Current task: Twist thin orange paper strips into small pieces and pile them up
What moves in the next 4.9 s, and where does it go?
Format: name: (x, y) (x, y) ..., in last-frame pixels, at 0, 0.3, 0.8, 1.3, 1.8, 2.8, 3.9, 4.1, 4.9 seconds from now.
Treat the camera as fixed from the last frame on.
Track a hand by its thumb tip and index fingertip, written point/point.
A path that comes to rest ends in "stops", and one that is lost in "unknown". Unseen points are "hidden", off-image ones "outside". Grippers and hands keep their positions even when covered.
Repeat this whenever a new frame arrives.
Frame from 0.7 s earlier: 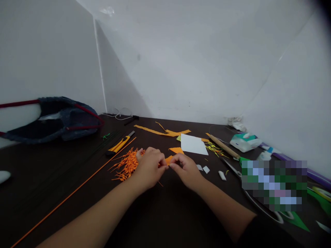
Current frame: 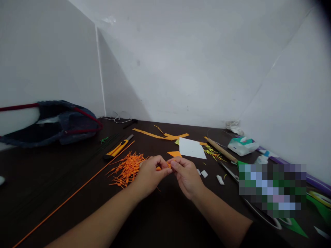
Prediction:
small orange paper piece: (169, 166) (164, 176) (167, 172) (168, 167) stops
left hand: (170, 167)/(167, 170) (170, 164)/(172, 176) (170, 172)/(166, 175) (172, 172)/(164, 175) (171, 171)/(168, 173) (175, 169)/(170, 178) (171, 171)/(169, 175) (167, 167)/(167, 174) (167, 172)/(164, 172)
right hand: (171, 163)/(169, 163) (172, 163)/(169, 164) (171, 165)/(167, 164) (169, 165)/(172, 167) (171, 161)/(178, 169) (172, 162)/(178, 168) (173, 162)/(175, 167) stops

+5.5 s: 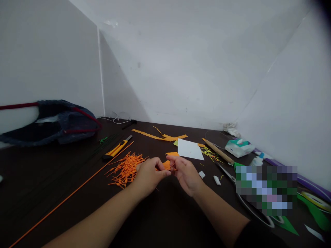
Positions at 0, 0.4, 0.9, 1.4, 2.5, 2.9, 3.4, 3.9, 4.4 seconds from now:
left hand: (170, 172)/(163, 172) (171, 173)/(167, 179) (170, 171)/(168, 179) (171, 171)/(169, 181) (168, 173)/(167, 182) (167, 171)/(167, 181) (169, 173)/(167, 181) (169, 174)/(163, 176) (163, 163)/(165, 162)
right hand: (176, 159)/(170, 158) (171, 161)/(175, 168) (170, 162)/(172, 168) (171, 162)/(175, 169) (171, 160)/(176, 168) (172, 160)/(178, 168) (172, 161)/(178, 168) (173, 161)/(179, 169) (176, 158)/(181, 167)

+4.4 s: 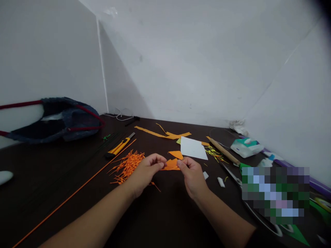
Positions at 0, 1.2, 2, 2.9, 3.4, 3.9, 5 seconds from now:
left hand: (165, 165)/(167, 164) (172, 171)/(170, 176) (171, 172)/(169, 177) (173, 171)/(172, 178) (172, 172)/(172, 176) (168, 162)/(168, 172) (142, 153)/(142, 154)
right hand: (178, 161)/(183, 169) (177, 163)/(178, 168) (179, 159)/(183, 173) (178, 160)/(181, 172) (180, 159)/(181, 173) (183, 158)/(184, 171) (176, 167)/(175, 170)

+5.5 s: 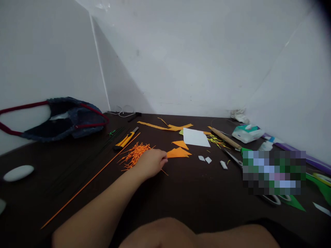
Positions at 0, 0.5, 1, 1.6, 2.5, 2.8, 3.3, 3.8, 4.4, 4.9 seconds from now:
orange paper triangle: (175, 153) (175, 153) (176, 152) (179, 152) (178, 148) (171, 147) (169, 153) (177, 168) (183, 181) (184, 188)
small white tape piece: (202, 158) (202, 158) (202, 158) (202, 158) (202, 158) (202, 158) (202, 158) (202, 158) (213, 153) (208, 157)
small white tape piece: (208, 160) (208, 160) (208, 160) (208, 160) (208, 160) (208, 160) (208, 160) (208, 160) (208, 160) (193, 157)
left hand: (167, 160)/(166, 163) (166, 158)/(167, 160) (170, 170)/(172, 163) (169, 171)/(171, 163) (171, 146)/(171, 150) (172, 147)/(171, 152) (174, 152)/(175, 153) (179, 170)/(175, 171) (184, 182)/(180, 183) (180, 164)/(177, 165)

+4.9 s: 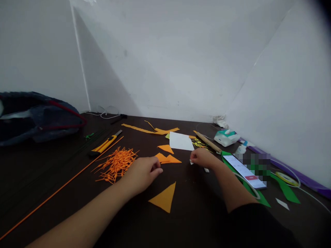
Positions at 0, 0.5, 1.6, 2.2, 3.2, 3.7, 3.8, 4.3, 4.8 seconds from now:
small white tape piece: (191, 162) (157, 158) (154, 160) (154, 161) hidden hidden hidden hidden hidden
small white tape piece: (175, 163) (159, 161) (164, 175) stops
left hand: (162, 171)/(160, 173) (158, 158)/(158, 163) (156, 159)/(155, 159) (157, 158)/(156, 160) (156, 161)/(154, 164) (156, 164)/(154, 166) (156, 163)/(154, 166) (155, 158)/(154, 161) (157, 160)/(158, 163)
right hand: (192, 162)/(191, 162) (160, 158)/(159, 157) (161, 163)/(156, 159) (158, 163)/(154, 161) unknown

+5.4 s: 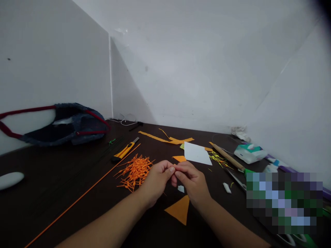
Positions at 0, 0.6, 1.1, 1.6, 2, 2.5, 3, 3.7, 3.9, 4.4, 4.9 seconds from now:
orange paper triangle: (180, 209) (180, 209) (183, 208) (181, 195) (174, 170) (168, 163) (169, 162) (172, 175) (182, 208) (175, 216) (175, 216)
small white tape piece: (181, 189) (181, 189) (181, 189) (181, 189) (181, 189) (181, 189) (181, 189) (181, 189) (181, 188) (178, 182) (178, 174)
left hand: (176, 167)/(176, 175) (174, 165)/(176, 175) (180, 188)/(173, 192) (178, 193)/(176, 196) (176, 173)/(173, 165) (172, 165)/(172, 167) (177, 167)/(176, 162) (176, 179)/(176, 179) (181, 215)/(175, 210) (173, 180)/(175, 182) (180, 176)/(180, 179)
right hand: (177, 173)/(174, 169) (173, 176)/(170, 169) (192, 160)/(192, 168) (187, 160)/(184, 162) (183, 164)/(187, 169) (177, 172)/(173, 170) (176, 170)/(176, 159) (184, 183)/(184, 184) (183, 187)/(182, 188) (182, 185)/(180, 185) (181, 177)/(182, 177)

